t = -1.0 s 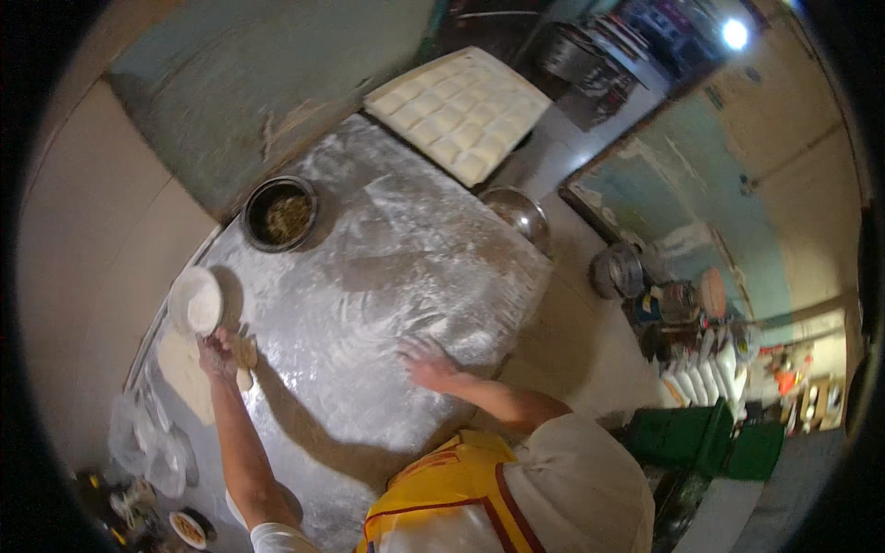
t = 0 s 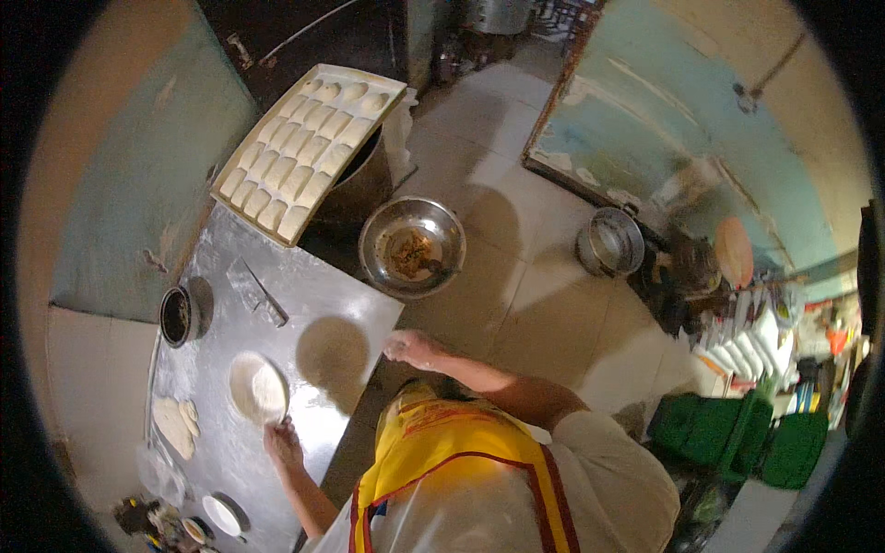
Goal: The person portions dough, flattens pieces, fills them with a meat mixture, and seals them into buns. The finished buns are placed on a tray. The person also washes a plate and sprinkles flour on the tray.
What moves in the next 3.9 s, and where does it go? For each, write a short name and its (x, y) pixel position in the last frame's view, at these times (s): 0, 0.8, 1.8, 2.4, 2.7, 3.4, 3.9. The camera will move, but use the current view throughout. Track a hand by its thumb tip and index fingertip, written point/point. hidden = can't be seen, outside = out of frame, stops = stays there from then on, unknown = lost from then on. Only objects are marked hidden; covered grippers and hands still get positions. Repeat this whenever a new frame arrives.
white flour bowl: (257, 388) (456, 116) (404, 99) (374, 157) (377, 157) (385, 156) (391, 155)
white plastic flour sack: (398, 138) (398, 138) (398, 138) (394, 119) (387, 121) (391, 114) (383, 108)
left hand: (270, 421)/(277, 421) (448, 132)/(457, 137) (407, 129)/(403, 133) (406, 129)/(403, 138) (411, 125)/(407, 132) (413, 136)/(409, 143) (403, 131)/(399, 136)
right hand: (385, 353)/(380, 346) (490, 111)/(478, 120) (410, 86)/(412, 90) (385, 159)/(371, 162) (374, 169)/(360, 174) (375, 173)/(362, 178) (379, 151)/(376, 161)

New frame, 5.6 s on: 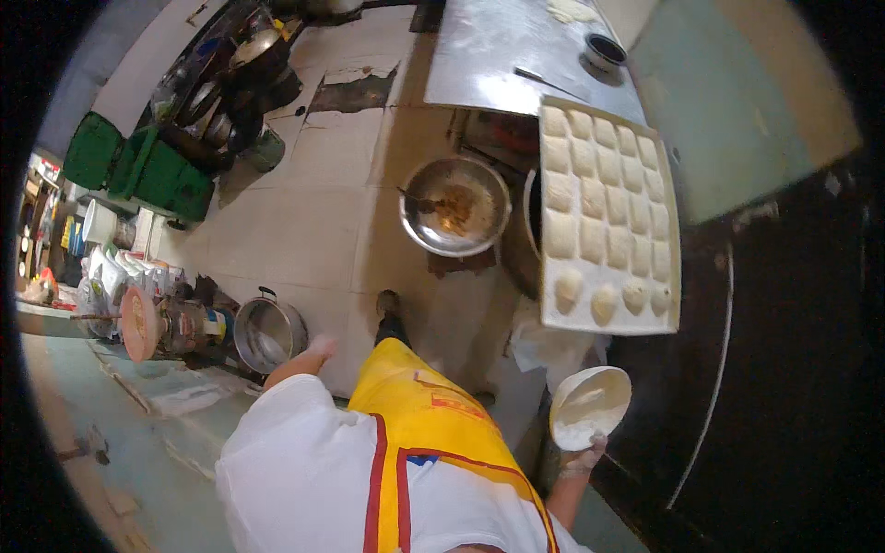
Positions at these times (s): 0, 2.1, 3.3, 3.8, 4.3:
white flour bowl: (590, 406) (599, 49) hidden hidden hidden
left hand: (342, 343)/(341, 347) (312, 77)/(311, 83) (350, 236)/(356, 230) (359, 222)/(364, 227) (267, 290)/(276, 298)
right hand: (596, 439)/(593, 410) (581, 50)/(593, 59) (384, 68)/(386, 71) (328, 82)/(331, 84) (250, 160)/(252, 162)

